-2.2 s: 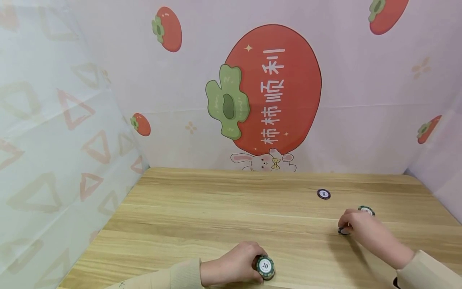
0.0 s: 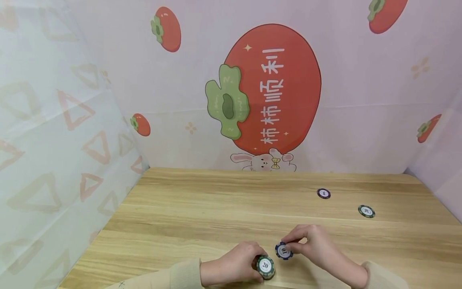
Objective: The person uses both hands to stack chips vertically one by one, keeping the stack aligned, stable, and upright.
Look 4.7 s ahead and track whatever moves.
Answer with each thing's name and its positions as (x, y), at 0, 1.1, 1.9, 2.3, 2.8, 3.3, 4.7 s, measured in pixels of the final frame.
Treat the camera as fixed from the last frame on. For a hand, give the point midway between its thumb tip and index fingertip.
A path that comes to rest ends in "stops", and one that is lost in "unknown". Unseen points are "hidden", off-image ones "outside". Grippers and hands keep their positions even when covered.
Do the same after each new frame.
blue 10 poker chip: (284, 250) (269, 265) stops
right hand: (279, 247) (269, 261) (266, 263) (274, 249) (291, 224) (304, 207) (318, 195)

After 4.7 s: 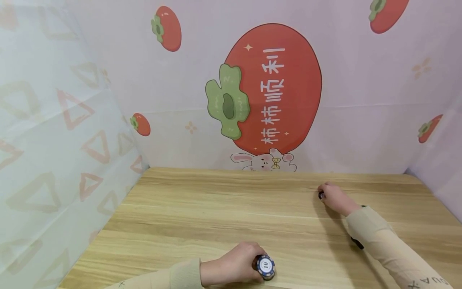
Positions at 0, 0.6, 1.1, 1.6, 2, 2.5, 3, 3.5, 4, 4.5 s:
purple 500 poker chip: (322, 194) (323, 196) (321, 201) (316, 211) (307, 221) (299, 234) (288, 244) (280, 253) (273, 259) (268, 263)
right hand: (318, 195) (318, 198) (317, 201) (311, 211) (303, 220) (294, 232) (283, 239) (277, 249) (271, 256) (266, 260)

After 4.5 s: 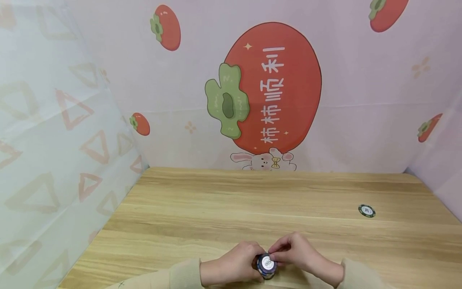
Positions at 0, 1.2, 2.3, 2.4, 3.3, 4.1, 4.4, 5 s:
green 20 poker chip: (367, 210) (367, 210) (367, 210) (367, 210) (367, 210) (368, 211) (367, 211) (346, 217)
right hand: (266, 259) (267, 256) (324, 215) (329, 212) (361, 208) (361, 210) (360, 212) (340, 214)

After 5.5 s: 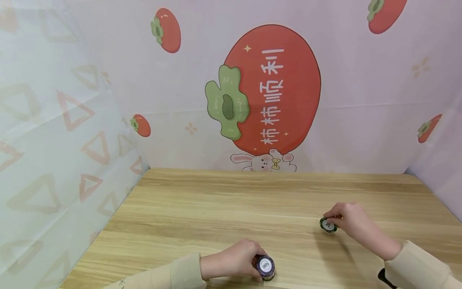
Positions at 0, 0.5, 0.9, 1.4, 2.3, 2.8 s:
green 20 poker chip: (328, 225) (310, 231) (295, 237) (282, 250) (268, 264) (266, 265)
right hand: (323, 222) (306, 228) (293, 235) (281, 247) (269, 261) (267, 263)

